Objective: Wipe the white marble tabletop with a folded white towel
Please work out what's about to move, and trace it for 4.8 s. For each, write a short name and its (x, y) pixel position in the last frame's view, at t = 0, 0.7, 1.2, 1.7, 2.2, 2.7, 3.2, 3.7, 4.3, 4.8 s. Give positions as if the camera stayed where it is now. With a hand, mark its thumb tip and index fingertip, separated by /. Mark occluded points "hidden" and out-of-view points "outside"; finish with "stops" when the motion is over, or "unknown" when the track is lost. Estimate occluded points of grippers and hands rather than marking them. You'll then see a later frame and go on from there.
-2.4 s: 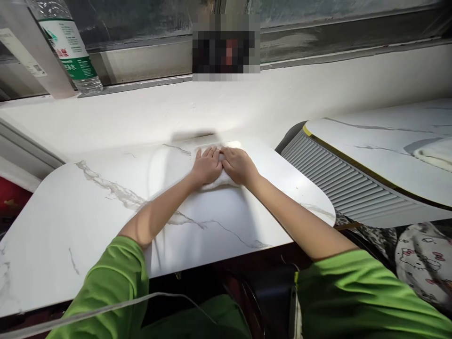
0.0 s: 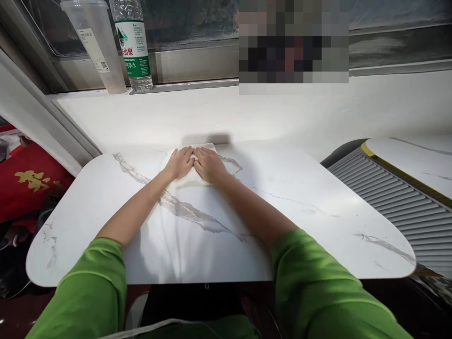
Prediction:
folded white towel: (193, 166) (176, 231) (159, 193) (160, 170) (108, 240) (108, 187) (148, 186) (189, 211) (194, 172) (288, 234)
left hand: (192, 158)/(195, 150) (171, 220)/(177, 200) (157, 180)/(162, 171) (158, 159)/(162, 154) (105, 223)/(118, 204) (106, 175)/(114, 168) (141, 171)/(146, 165) (185, 198)/(191, 185) (190, 162)/(195, 159) (293, 221)/(285, 202)
right hand: (196, 160)/(192, 153) (176, 223)/(176, 202) (158, 187)/(159, 179) (160, 165)/(161, 157) (104, 234)/(113, 207) (106, 182)/(111, 173) (144, 178)/(144, 171) (191, 203)/(186, 190) (195, 166)/(190, 163) (294, 227)/(275, 207)

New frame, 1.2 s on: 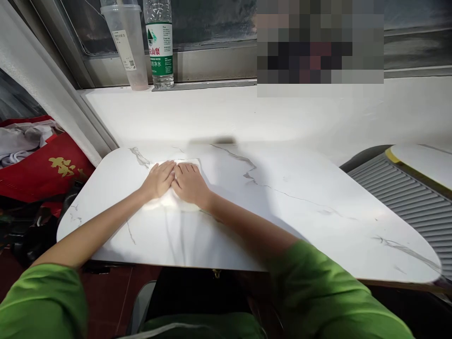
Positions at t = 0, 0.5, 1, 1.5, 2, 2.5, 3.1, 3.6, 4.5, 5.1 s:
folded white towel: (174, 186) (174, 164) (127, 223) (126, 176) (162, 178) (202, 203) (208, 168) (302, 231) (285, 159) (275, 236)
left hand: (172, 172)/(177, 165) (173, 153)/(177, 149) (126, 207)/(135, 192) (125, 165)/(131, 160) (157, 163)/(161, 158) (199, 191)/(205, 179) (204, 157)/(209, 155) (309, 218)/(301, 200) (287, 149)/(285, 144) (278, 228)/(277, 207)
right hand: (174, 178)/(174, 171) (175, 158)/(175, 151) (124, 217)/(132, 194) (125, 171)/(129, 164) (160, 170)/(159, 164) (206, 195)/(200, 183) (210, 162)/(204, 159) (309, 224)/(290, 204) (293, 152)/(285, 144) (285, 228)/(274, 205)

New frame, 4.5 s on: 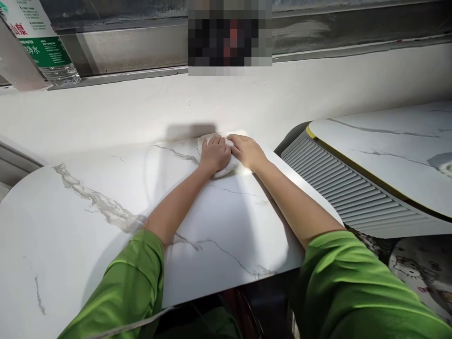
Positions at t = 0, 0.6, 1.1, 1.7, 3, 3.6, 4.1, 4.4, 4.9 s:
folded white towel: (226, 154) (216, 247) (191, 187) (180, 180) (154, 174) (131, 261) (130, 180) (131, 176) (102, 264)
left hand: (225, 146)/(225, 139) (216, 240)/(217, 213) (188, 177)/(188, 164) (179, 172)/(180, 161) (148, 168)/(153, 159) (125, 254)/(136, 227) (124, 175)/(131, 164) (125, 170)/(132, 161) (94, 257)/(105, 228)
right hand: (230, 147)/(224, 140) (222, 238)/(214, 213) (193, 174)/(186, 166) (183, 172)/(180, 162) (154, 167)/(151, 160) (133, 252)/(129, 225) (130, 173)/(128, 168) (130, 169)/(130, 160) (99, 257)/(103, 227)

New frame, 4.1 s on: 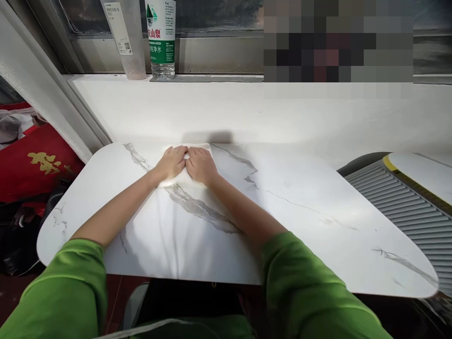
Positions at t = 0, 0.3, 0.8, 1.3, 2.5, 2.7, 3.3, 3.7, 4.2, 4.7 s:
folded white towel: (186, 166) (187, 163) (166, 229) (153, 174) (96, 223) (114, 188) (143, 166) (156, 226) (167, 186) (176, 161)
left hand: (184, 160)/(189, 152) (184, 156)/(189, 149) (163, 220)/(171, 200) (152, 168)/(158, 160) (93, 209)/(106, 194) (111, 177)/(120, 170) (140, 157)/(145, 152) (153, 216)/(157, 196) (164, 177)/(169, 167) (173, 154)/(179, 148)
right hand: (189, 159)/(185, 155) (190, 155)/(188, 148) (167, 222)/(168, 199) (155, 167)/(155, 159) (92, 216)/(100, 195) (112, 182)/(117, 170) (143, 161)/(144, 152) (156, 219)/(155, 197) (169, 179)/(166, 169) (178, 156)/(176, 150)

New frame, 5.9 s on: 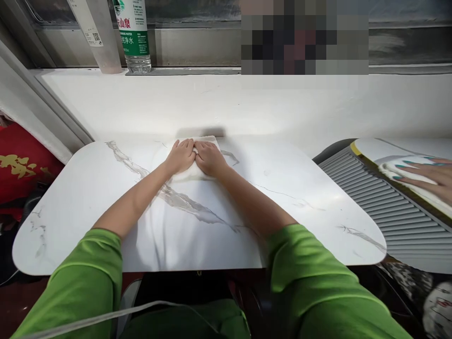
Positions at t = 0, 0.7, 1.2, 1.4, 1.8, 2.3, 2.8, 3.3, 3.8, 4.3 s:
folded white towel: (196, 159) (245, 215) (291, 198) (277, 170) (263, 153) (252, 203) (239, 184) (228, 157) (217, 215) (202, 165)
left hand: (193, 154)/(194, 144) (253, 208)/(245, 187) (298, 192)/(288, 177) (282, 163)/(276, 152) (268, 146)/(264, 137) (260, 199)/(256, 181) (243, 178)/(240, 163) (231, 149)/(230, 140) (218, 211)/(219, 190) (201, 157)/(203, 148)
right hand: (197, 156)/(192, 150) (254, 210)/(241, 193) (303, 189)/(283, 180) (286, 162)/(272, 155) (272, 145)/(262, 140) (263, 197)/(253, 182) (247, 176)/(238, 165) (235, 148)/(227, 143) (224, 209)/(217, 191) (205, 157)/(198, 151)

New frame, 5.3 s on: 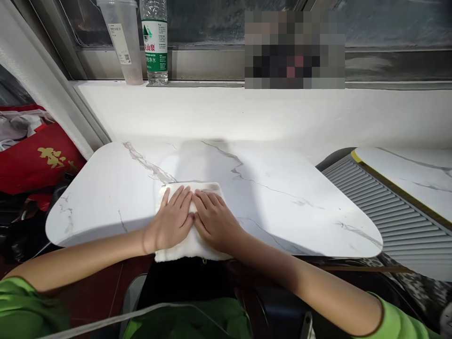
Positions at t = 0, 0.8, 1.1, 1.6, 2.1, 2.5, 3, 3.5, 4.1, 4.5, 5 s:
folded white towel: (191, 220) (181, 166) (177, 197) (162, 186) (160, 162) (137, 213) (139, 177) (144, 163) (95, 214) (117, 177) (149, 160)
left hand: (191, 212)/(195, 195) (180, 158)/(181, 150) (174, 189)/(177, 176) (160, 177)/(165, 166) (158, 157)/(162, 148) (136, 204)/(142, 188) (136, 169)/(143, 160) (141, 157)/(149, 151) (95, 205)/(105, 189) (117, 169)/(123, 161) (146, 152)/(151, 146)
right hand: (195, 214)/(189, 199) (185, 159)/(180, 153) (178, 194)/(175, 179) (163, 181)/(161, 172) (161, 160)/(160, 153) (137, 212)/(138, 192) (139, 174)/(139, 166) (144, 159)/(145, 153) (94, 212)/(100, 193) (117, 173)/(120, 165) (150, 154)/(149, 149)

